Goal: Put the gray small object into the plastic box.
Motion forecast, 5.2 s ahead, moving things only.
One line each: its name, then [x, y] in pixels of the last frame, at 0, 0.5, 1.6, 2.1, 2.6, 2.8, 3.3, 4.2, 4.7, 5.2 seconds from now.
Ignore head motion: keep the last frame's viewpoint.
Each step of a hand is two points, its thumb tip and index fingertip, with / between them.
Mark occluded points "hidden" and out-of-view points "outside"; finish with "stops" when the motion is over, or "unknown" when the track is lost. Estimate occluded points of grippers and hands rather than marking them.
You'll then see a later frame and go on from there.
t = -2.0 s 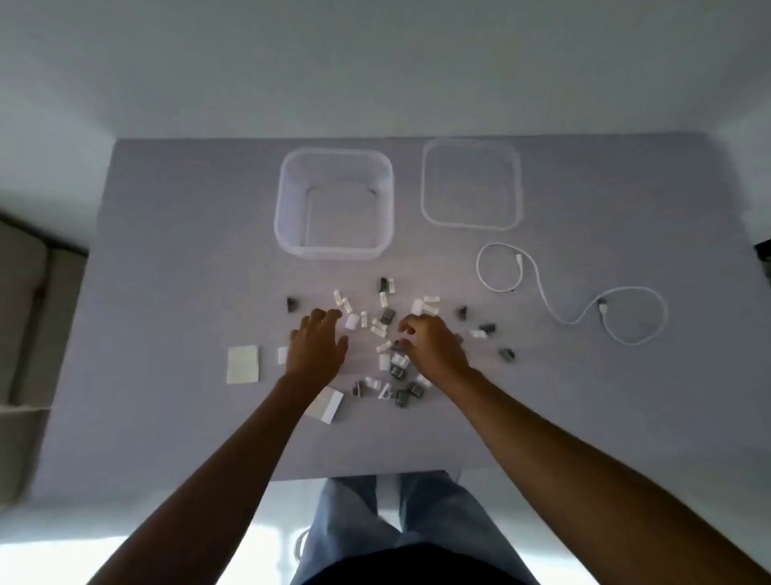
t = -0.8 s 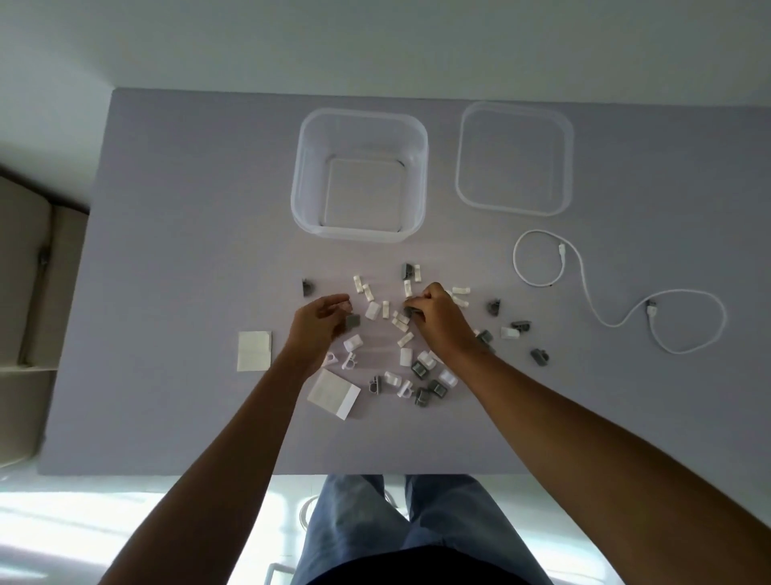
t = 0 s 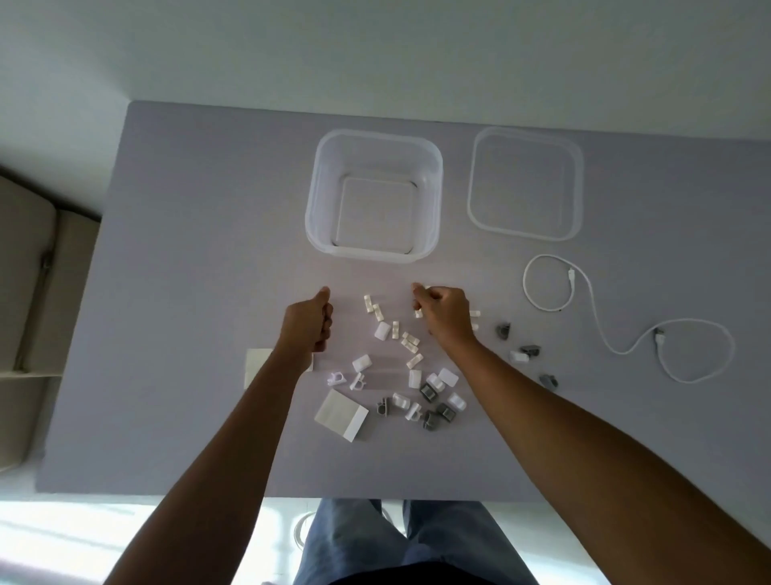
clear plastic box: [375, 197] [375, 197] [375, 197] [375, 197] [375, 197] [375, 197] [375, 197] [375, 197] [375, 196] [371, 236]
bunch of gray clips: [334, 312] [316, 303] [424, 358] hidden hidden hidden hidden [408, 378] hidden hidden
bunch of gray clips: [425, 310] [420, 296] hidden [494, 360] [526, 397] [533, 391] [527, 402] [523, 383] [459, 305] [406, 247]
left hand: [325, 291]/[328, 316] [328, 299]/[302, 308] [455, 332]/[446, 351] [446, 387]/[413, 388] [443, 381]/[417, 388] [441, 381]/[415, 381] [431, 394]/[408, 395] [424, 346]/[422, 368] [364, 261]/[361, 246] [371, 289]/[358, 301]
right hand: [417, 287]/[420, 309] [410, 296]/[423, 290] [524, 350]/[516, 363] [487, 362]/[501, 357] [522, 358]/[526, 370] [534, 371]/[533, 384] [520, 369]/[523, 383] [517, 353]/[514, 361] [443, 280]/[431, 264] [392, 232]/[384, 240]

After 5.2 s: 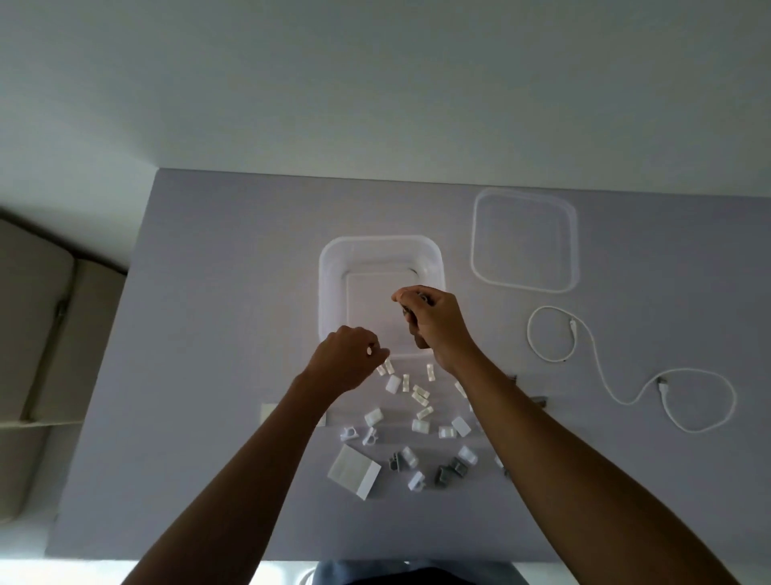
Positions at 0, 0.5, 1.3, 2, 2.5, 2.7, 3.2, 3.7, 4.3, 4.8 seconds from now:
bunch of gray clips: [417, 309] [406, 309] [381, 324] [360, 337] [369, 339] stops
bunch of gray clips: hidden hidden hidden hidden hidden hidden [589, 409] [567, 436] [526, 475] [503, 464]
left hand: [384, 347]/[371, 359] [372, 335]/[360, 341] [323, 306]/[320, 302] [324, 305]/[322, 303] [505, 351]/[510, 336] [516, 379]/[531, 367] [525, 373]/[536, 377] [535, 406]/[520, 411] [464, 491]/[442, 462] [445, 474]/[444, 485]
right hand: [404, 297]/[396, 304] [399, 295]/[397, 300] [353, 316]/[357, 323] [364, 352]/[367, 313] [544, 390]/[536, 366] [557, 412]/[545, 389] [585, 410]/[582, 403] [550, 440]/[564, 433] [523, 471]/[526, 474] [498, 465]/[509, 466]

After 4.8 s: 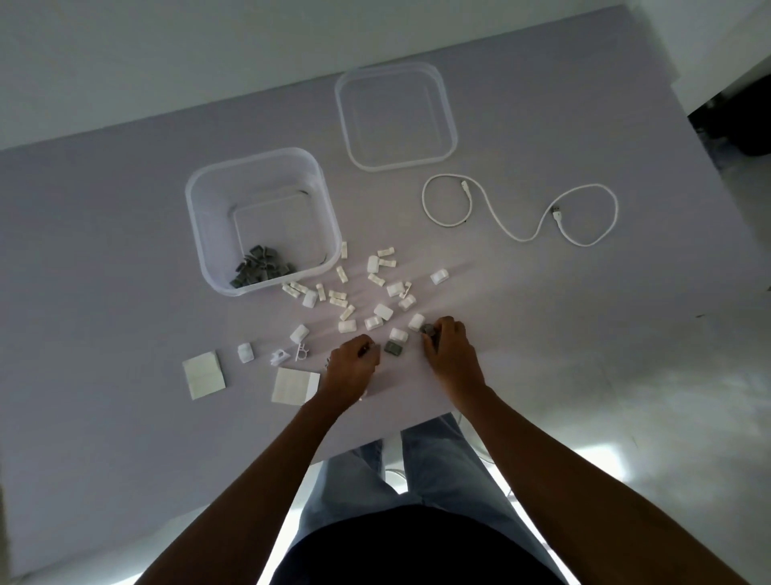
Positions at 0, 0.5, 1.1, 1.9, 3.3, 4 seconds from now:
bunch of gray clips: [365, 349] [294, 344] [327, 364] [266, 293] [236, 267] [236, 267]
bunch of gray clips: [431, 330] [425, 337] [415, 335] [396, 345] [248, 249] [264, 259]
left hand: [373, 354]/[374, 363] [303, 334]/[313, 348] [338, 359]/[318, 369] [267, 284]/[264, 306] [206, 242]/[196, 239] [193, 241]/[210, 246]
right hand: [426, 333]/[438, 331] [420, 328]/[420, 333] [415, 326]/[400, 342] [382, 347]/[392, 337] [241, 253]/[237, 242] [265, 249]/[272, 236]

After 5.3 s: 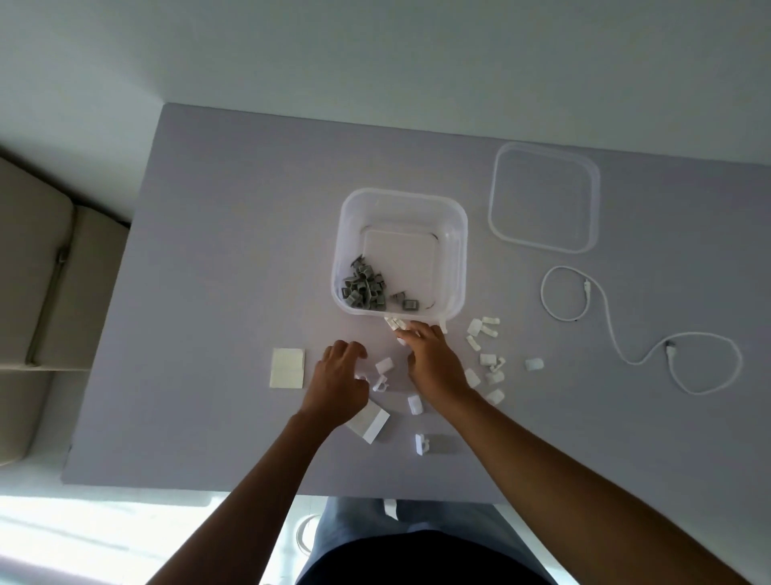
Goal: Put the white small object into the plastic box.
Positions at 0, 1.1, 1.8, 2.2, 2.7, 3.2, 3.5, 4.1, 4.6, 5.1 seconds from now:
bunch of white clips: hidden [385, 366] [364, 377] [368, 377] [381, 343] [397, 304] [403, 301] [411, 297] [406, 298] [410, 310]
bunch of white clips: hidden hidden [439, 390] [417, 401] [427, 387] [470, 349] [458, 324] [441, 286] [431, 294] [420, 303]
left hand: [361, 383]/[363, 361] [398, 368]/[377, 361] [369, 371]/[361, 376] [379, 381]/[366, 377] [389, 374]/[382, 386] [407, 293]/[390, 304] [424, 277]/[416, 284] [411, 309]/[408, 297] [403, 311]/[401, 297] [398, 305]/[408, 287]
right hand: [419, 355]/[399, 333] [454, 373]/[452, 385] [432, 392]/[438, 394] [413, 407]/[425, 403] [428, 390]/[431, 399] [465, 336]/[477, 340] [451, 296]/[461, 302] [448, 289]/[449, 279] [434, 300]/[431, 297] [437, 302]/[434, 299]

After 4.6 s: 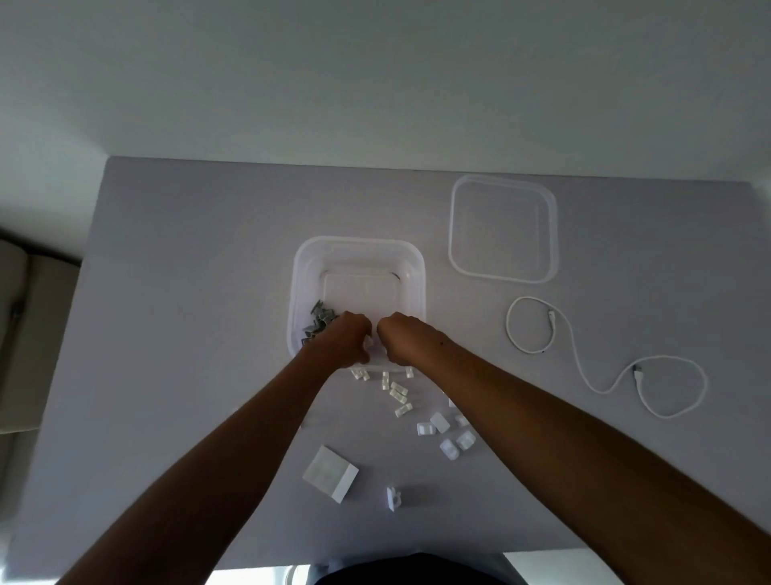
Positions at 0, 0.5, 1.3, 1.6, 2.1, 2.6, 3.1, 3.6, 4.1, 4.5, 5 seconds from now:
bunch of white clips: hidden hidden hidden [444, 427] [444, 430] [447, 427] [432, 433] [438, 409] [443, 388] [445, 375] [451, 393]
bunch of white clips: hidden hidden [460, 453] [461, 454] [458, 457] [470, 458] [502, 476] [532, 475] [517, 408] [521, 405] [532, 427]
left hand: [365, 359]/[363, 344] [359, 353]/[370, 332] [423, 380]/[428, 369] [429, 441]/[444, 419] [429, 438]/[443, 422] [443, 433]/[447, 430] [437, 422]/[446, 446] [439, 425]/[447, 421] [452, 368]/[431, 355] [455, 374]/[444, 376] [450, 390]/[461, 395]
right hand: [395, 347]/[393, 342] [398, 348]/[396, 344] [482, 388]/[478, 381] [443, 457]/[458, 433] [448, 449]/[451, 444] [459, 451]/[463, 447] [501, 459]/[496, 447] [533, 424]/[523, 434] [503, 412]/[503, 392] [501, 400]/[509, 403] [508, 399]/[516, 409]

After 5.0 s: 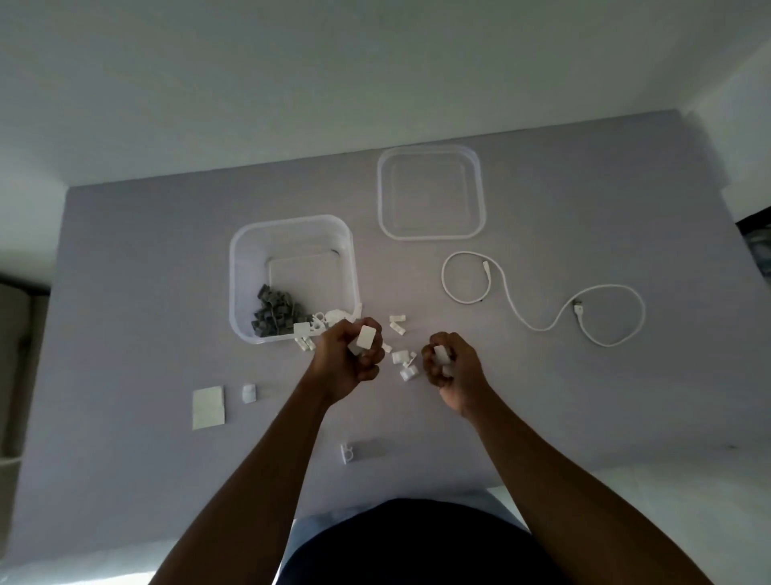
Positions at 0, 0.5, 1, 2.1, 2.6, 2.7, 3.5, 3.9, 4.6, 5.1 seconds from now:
bunch of white clips: [364, 338] [350, 347] [319, 362] [247, 392] [249, 392] [252, 390] [248, 355] [257, 313] [290, 281] [330, 293]
bunch of white clips: [443, 358] [396, 356] [396, 376] [362, 386] [319, 388] [321, 389] [334, 346] [317, 300] [319, 314] [337, 317]
left hand: [363, 335]/[373, 338] [363, 325]/[363, 331] [326, 338]/[327, 352] [255, 387]/[241, 392] [255, 392]/[245, 398] [259, 390]/[255, 394] [252, 349]/[258, 346] [255, 292]/[262, 306] [285, 263]/[299, 271] [324, 267]/[342, 291]
right hand: [432, 342]/[438, 348] [396, 357]/[395, 362] [388, 361]/[377, 365] [354, 368]/[350, 375] [311, 394]/[322, 380] [315, 395]/[324, 380] [328, 328]/[325, 335] [310, 290]/[308, 305] [328, 317]/[316, 306] [367, 275]/[355, 281]

